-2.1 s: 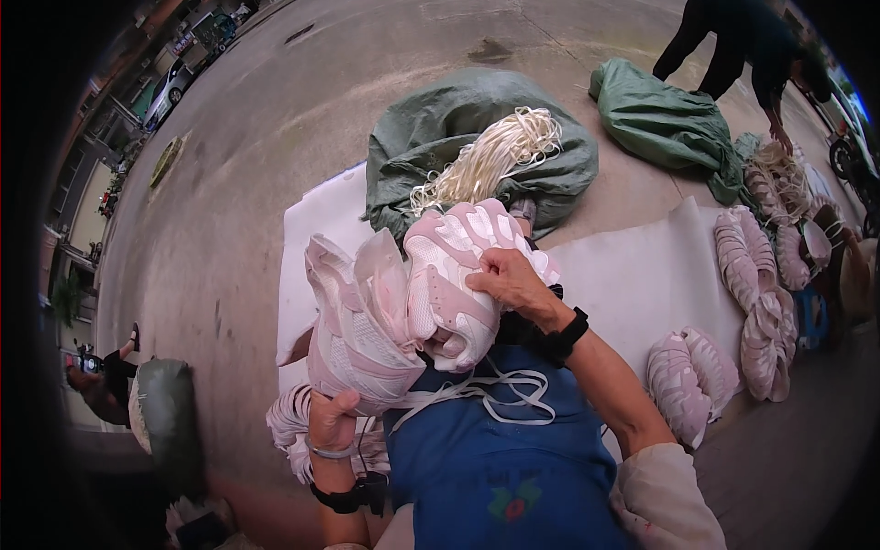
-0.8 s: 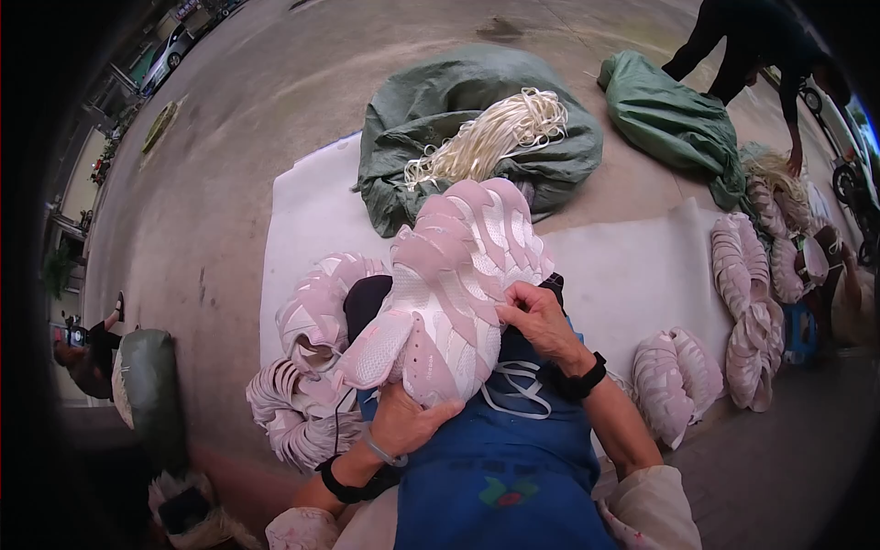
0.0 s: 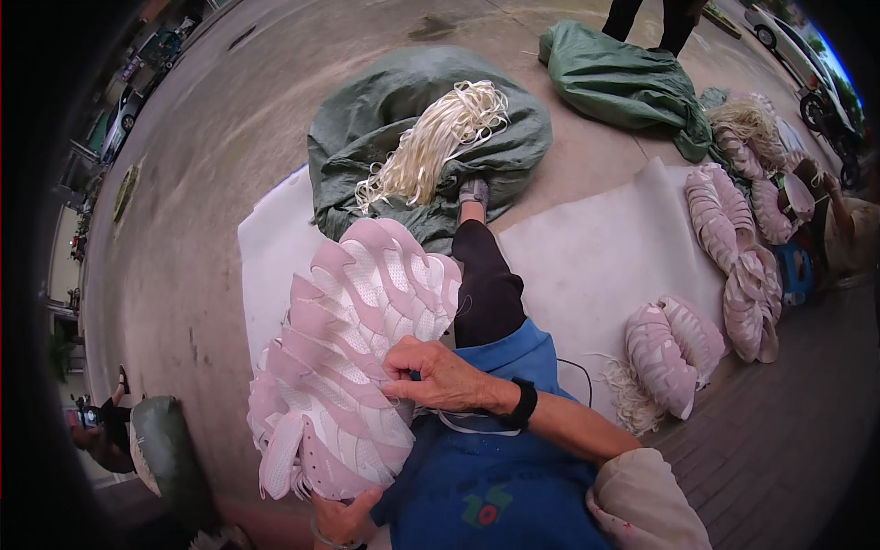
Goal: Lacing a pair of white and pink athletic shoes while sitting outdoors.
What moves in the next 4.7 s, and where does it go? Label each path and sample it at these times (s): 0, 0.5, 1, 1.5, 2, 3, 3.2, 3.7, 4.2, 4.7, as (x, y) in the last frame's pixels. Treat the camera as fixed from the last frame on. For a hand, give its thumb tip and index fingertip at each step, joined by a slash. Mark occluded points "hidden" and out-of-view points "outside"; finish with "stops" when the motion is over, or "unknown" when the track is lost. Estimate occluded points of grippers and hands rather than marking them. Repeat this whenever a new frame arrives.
stack of pink and white shoe uppers: (355, 355) (392, 336) (396, 335) (405, 318) (392, 330) (401, 327) (399, 331) (403, 343) (429, 301) (407, 319)
left hand: (377, 493)/(339, 448) (409, 448)/(400, 426) (247, 415)/(261, 408) (391, 332)/(405, 277) (377, 341)/(367, 310) (417, 356)/(403, 334) (411, 364)/(394, 345) (432, 365)/(409, 362) (444, 306)/(431, 310) (345, 321)/(337, 289)
right hand: (389, 391)/(405, 378) (438, 346)/(454, 344) (445, 336)/(453, 335) (405, 341)/(410, 333) (461, 279)/(472, 288) (449, 277)/(457, 268) (441, 279)/(452, 274) (440, 286)/(443, 288) (438, 290)/(435, 262) (417, 328)/(428, 291)

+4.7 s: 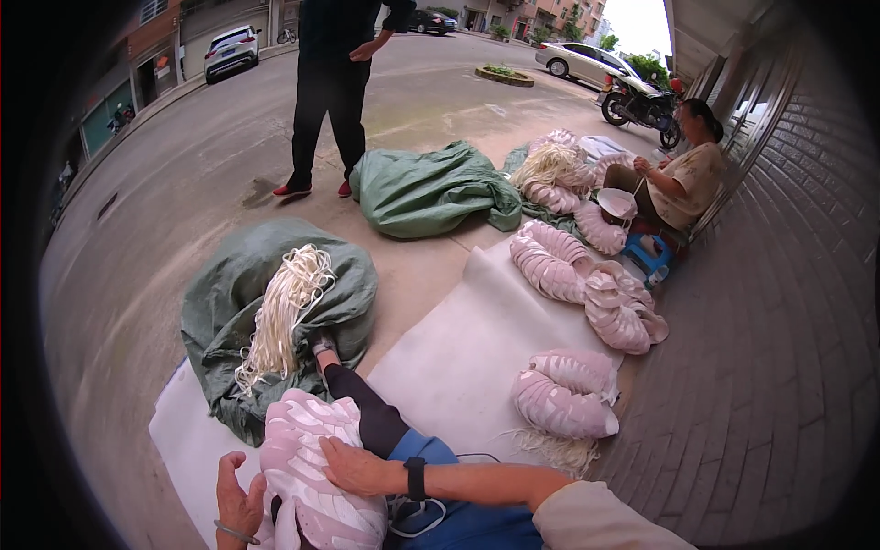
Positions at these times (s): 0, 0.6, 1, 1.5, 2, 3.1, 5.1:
stack of pink and white shoe uppers: (316, 470) (317, 486) (311, 483) (309, 475) (305, 477) (325, 457) (347, 470)
left hand: (269, 484)/(252, 461) (308, 525)/(291, 498) (328, 521)/(308, 497) (356, 529)/(321, 495) (362, 527)/(333, 500) (290, 420)/(287, 424) (309, 411)/(306, 403)
right hand: (327, 475)/(323, 443) (352, 483)/(325, 438) (361, 509)/(321, 470) (368, 504)/(325, 463) (360, 511)/(330, 455) (382, 516)/(334, 490) (341, 415)/(335, 408)

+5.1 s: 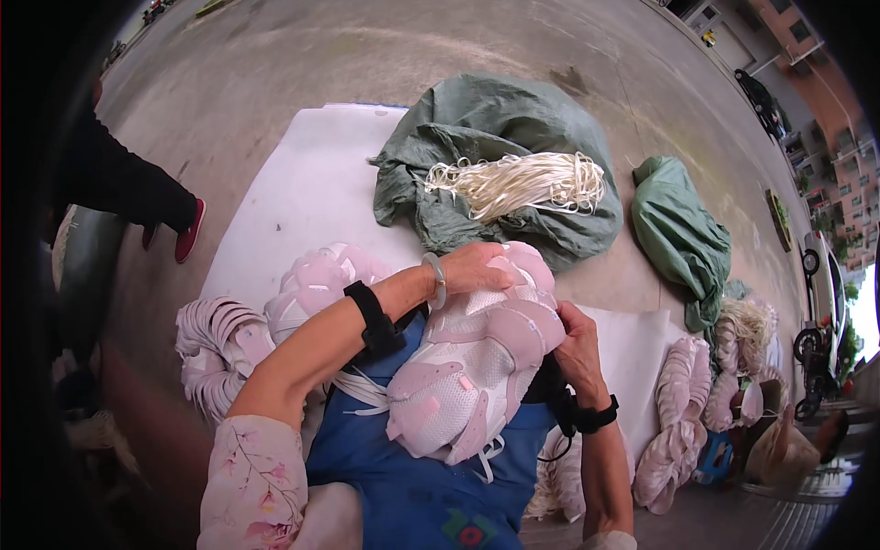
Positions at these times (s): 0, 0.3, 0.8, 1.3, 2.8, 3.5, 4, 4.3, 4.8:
stack of pink and white shoe uppers: (474, 355) (470, 353) (476, 352) (471, 356) (456, 351) (465, 340) stops
left hand: (511, 285)/(507, 272) (507, 283)/(504, 272) (505, 295)/(494, 289) (525, 287)/(512, 281) (472, 254)/(453, 245) (445, 426)/(464, 346) (474, 351)/(454, 265) (476, 349)/(458, 259) (413, 414)/(454, 365)
right hand: (536, 321)/(534, 309) (536, 337)/(527, 329) (542, 311)/(535, 306) (520, 272)/(514, 267) (505, 312)/(509, 263) (478, 414)/(503, 352) (518, 389)/(507, 336) (510, 387)/(493, 342) (494, 409)/(509, 350)

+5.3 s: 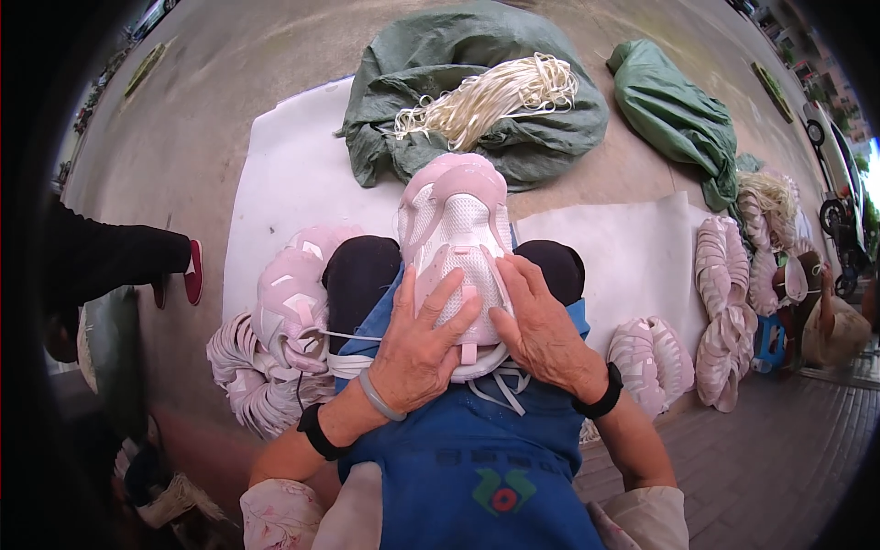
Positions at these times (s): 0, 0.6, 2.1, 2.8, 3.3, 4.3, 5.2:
white shoelace: hidden hidden hidden (511, 409) (513, 404) (706, 304) (388, 391)
small bunch of white shoelaces: (495, 384) (495, 384) (495, 384) (395, 363) (423, 387) (437, 387) (434, 391)
left hand: (451, 347)/(479, 304) (416, 327)/(407, 291) (440, 397)/(465, 349) (372, 394)/(370, 375) (384, 412)/(377, 409) (400, 435)/(393, 428) (234, 353)/(289, 395)
right hand: (495, 318)/(502, 264) (504, 304)/(477, 266) (518, 391)/(525, 359) (558, 445)/(549, 437) (586, 400)/(580, 397) (826, 260)/(816, 243) (479, 533)/(451, 530)

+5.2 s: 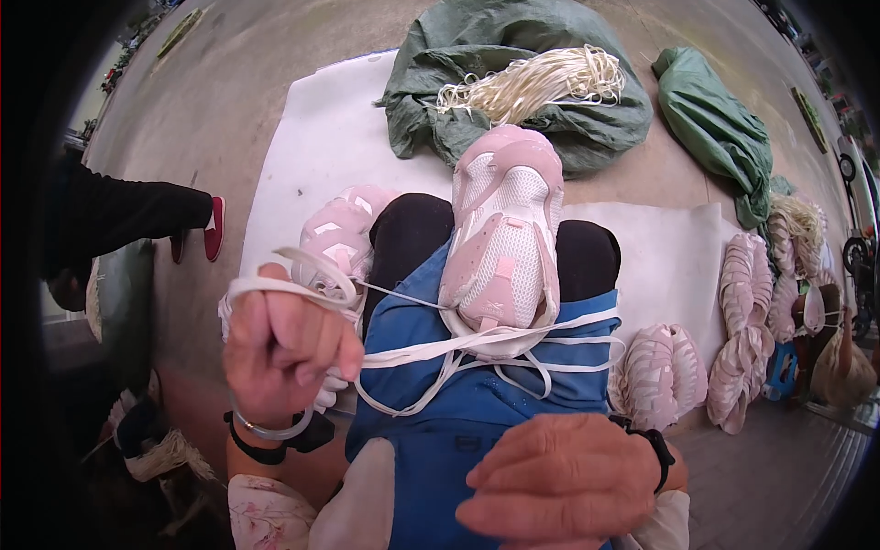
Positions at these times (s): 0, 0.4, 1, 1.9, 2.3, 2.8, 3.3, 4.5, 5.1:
white shoelace: (413, 352) (367, 333) (428, 309) (452, 238) (453, 238) (456, 238) (467, 243) (501, 234) (506, 229)
left hand: (241, 289)/(297, 346) (148, 256)/(157, 298) (176, 256)/(183, 267) (399, 320)/(408, 302) (388, 308)/(390, 299) (463, 312)/(439, 283) (478, 326)/(445, 296) (472, 246)/(478, 223) (492, 248)/(483, 238)
right hand: (499, 526)/(474, 521) (486, 485)/(450, 448) (614, 313)/(605, 307) (584, 264)/(576, 223) (596, 264)/(591, 257) (536, 304)/(552, 298) (556, 297)/(571, 299) (542, 257)/(538, 241) (542, 253)/(545, 240)

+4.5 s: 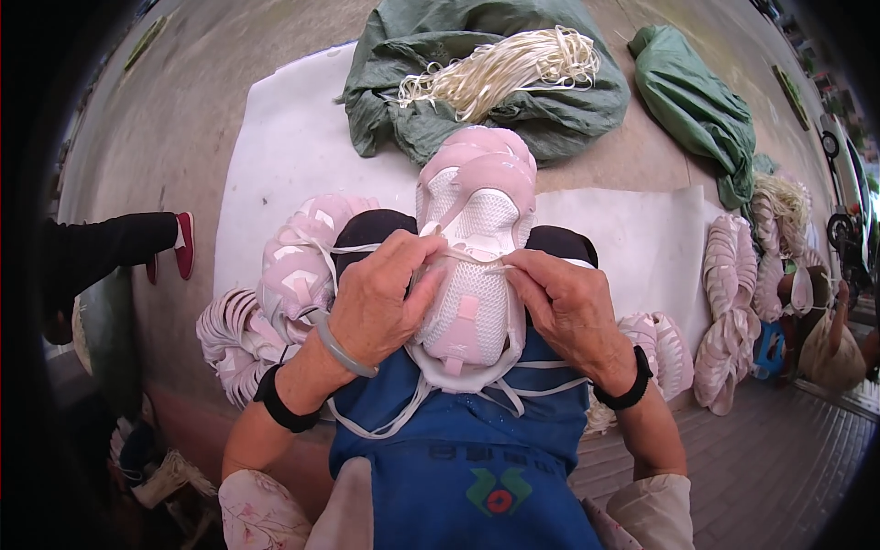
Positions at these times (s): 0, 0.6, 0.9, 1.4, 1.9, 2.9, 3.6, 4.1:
white shoelace: (467, 257) (473, 251) (482, 249) (488, 248) (485, 248) (486, 247) (471, 243) (478, 241)
left hand: (436, 272)/(442, 247) (458, 272)/(448, 263) (464, 262)/(467, 249) (471, 258)/(474, 247) (470, 256)/(471, 247) (467, 255)/(471, 242) (455, 265)/(452, 248) (450, 251)/(447, 243)
right hand: (514, 280)/(509, 262) (514, 275)/(517, 261) (510, 271)/(517, 264) (510, 267)/(514, 257) (506, 265)/(517, 263) (514, 270)/(519, 266) (497, 267)/(489, 251) (507, 260)/(507, 240)

